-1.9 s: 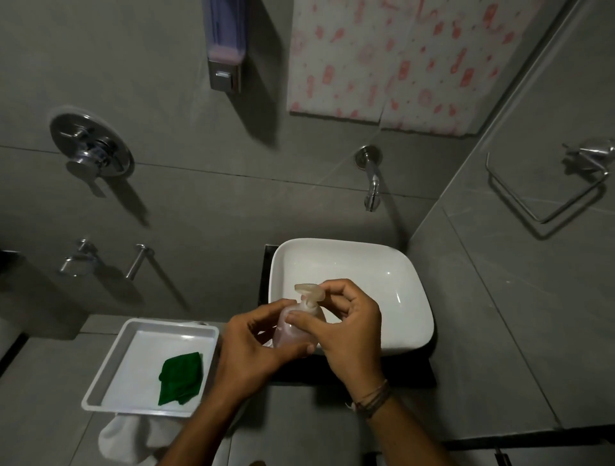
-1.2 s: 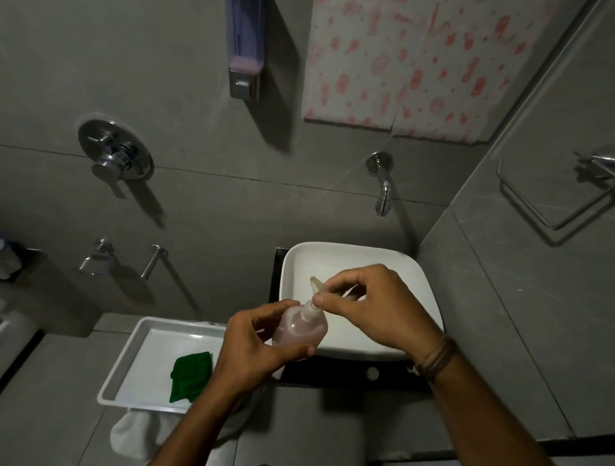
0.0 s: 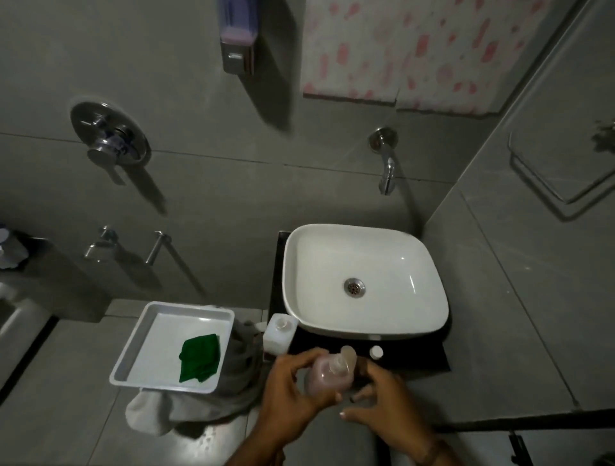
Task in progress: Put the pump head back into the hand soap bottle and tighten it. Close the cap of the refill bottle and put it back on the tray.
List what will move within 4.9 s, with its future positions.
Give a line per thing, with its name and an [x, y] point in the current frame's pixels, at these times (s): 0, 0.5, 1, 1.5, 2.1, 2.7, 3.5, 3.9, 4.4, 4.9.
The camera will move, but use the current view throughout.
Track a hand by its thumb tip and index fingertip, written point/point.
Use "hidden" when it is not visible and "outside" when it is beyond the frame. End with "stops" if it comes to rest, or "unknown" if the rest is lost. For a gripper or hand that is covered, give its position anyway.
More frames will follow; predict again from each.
pink hand soap bottle: [328, 378] [333, 359] [326, 351] stops
translucent pump head: [344, 360] [340, 352] [332, 343] stops
white refill bottle: [279, 334] [279, 334] [279, 334] [279, 334] [280, 334] [250, 322] [238, 316] [234, 319] [226, 318] [177, 334]
small white cap: [376, 353] [376, 353] [376, 353] [380, 353] [378, 357] [250, 305] [229, 298] [224, 300] [220, 300] [167, 325]
left hand: [341, 397]/[331, 357] [339, 376]/[323, 345] [330, 365]/[312, 344] [311, 382]/[291, 375] [295, 350]/[272, 321] [267, 338]/[249, 303] [255, 329]/[231, 294] [251, 331]/[231, 301] [239, 330]/[220, 302] [183, 333]/[165, 330]
right hand: [340, 422]/[339, 363] [341, 378]/[342, 352] [331, 365]/[335, 343] [372, 365]/[383, 353] [374, 362]/[378, 352] [255, 308]/[245, 296] [222, 311]/[223, 287] [212, 307]/[237, 293] [214, 309]/[226, 293] [147, 345]/[182, 313]

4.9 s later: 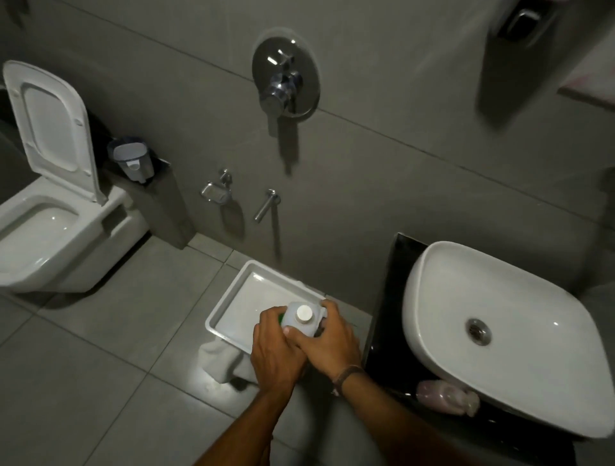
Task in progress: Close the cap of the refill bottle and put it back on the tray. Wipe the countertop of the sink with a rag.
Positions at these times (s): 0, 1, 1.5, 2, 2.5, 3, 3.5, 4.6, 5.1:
pink hand soap bottle: [440, 396] [440, 396] [440, 396] [440, 396] [440, 396] [406, 370] [393, 360] stops
translucent pump head: [468, 403] [468, 403] [468, 403] [468, 403] [463, 398] [422, 371] [410, 361] stops
white refill bottle: [301, 320] [254, 278] [257, 283] stops
small white cap: [305, 313] [255, 270] [258, 274] stops
green rag: [282, 333] [282, 333] [282, 333] [282, 333] [282, 333] [282, 333] [282, 333] [292, 328] [341, 396]
left hand: [317, 327]/[291, 312] [264, 284]/[242, 274] [272, 288]/[247, 279] [347, 372]/[339, 340] [442, 415]/[437, 380] [403, 381]/[399, 354] [370, 371]/[358, 339] [293, 328]/[284, 330] [339, 397]/[330, 377]
right hand: [283, 328]/[314, 301] [256, 281]/[257, 263] [265, 292]/[272, 263] [348, 408]/[356, 386] [450, 428]/[466, 398] [407, 390]/[423, 367] [396, 399]/[416, 380] [299, 353]/[307, 339] [341, 416]/[356, 381]

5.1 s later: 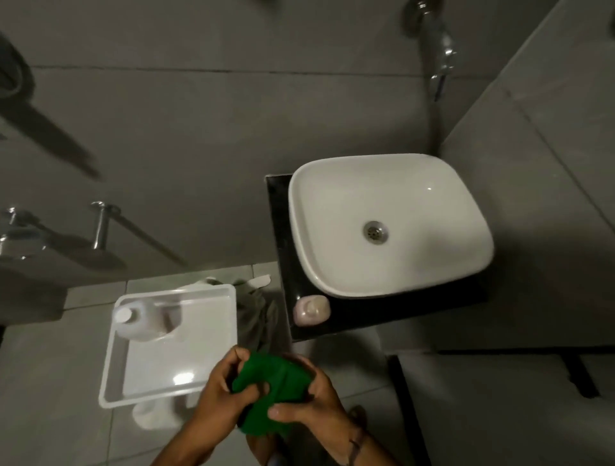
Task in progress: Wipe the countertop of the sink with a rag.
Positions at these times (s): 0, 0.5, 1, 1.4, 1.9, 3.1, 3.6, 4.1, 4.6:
green rag: [270, 389] [425, 391] [481, 288] [469, 292] [413, 314] [446, 304] [404, 315] [333, 393] [188, 368]
left hand: [265, 394]/[250, 379] [445, 340]/[441, 301] [447, 298]/[464, 269] [448, 295]/[464, 270] [445, 290]/[465, 273] [428, 287]/[456, 275] [428, 288]/[452, 274] [333, 385]/[330, 358] [171, 381]/[174, 368]
right hand: [269, 419]/[280, 361] [426, 386]/[417, 369] [473, 304]/[501, 279] [455, 294]/[463, 278] [371, 322]/[385, 295] [437, 320]/[445, 292] [395, 329]/[396, 304] [325, 398]/[323, 370] [186, 357]/[188, 348]

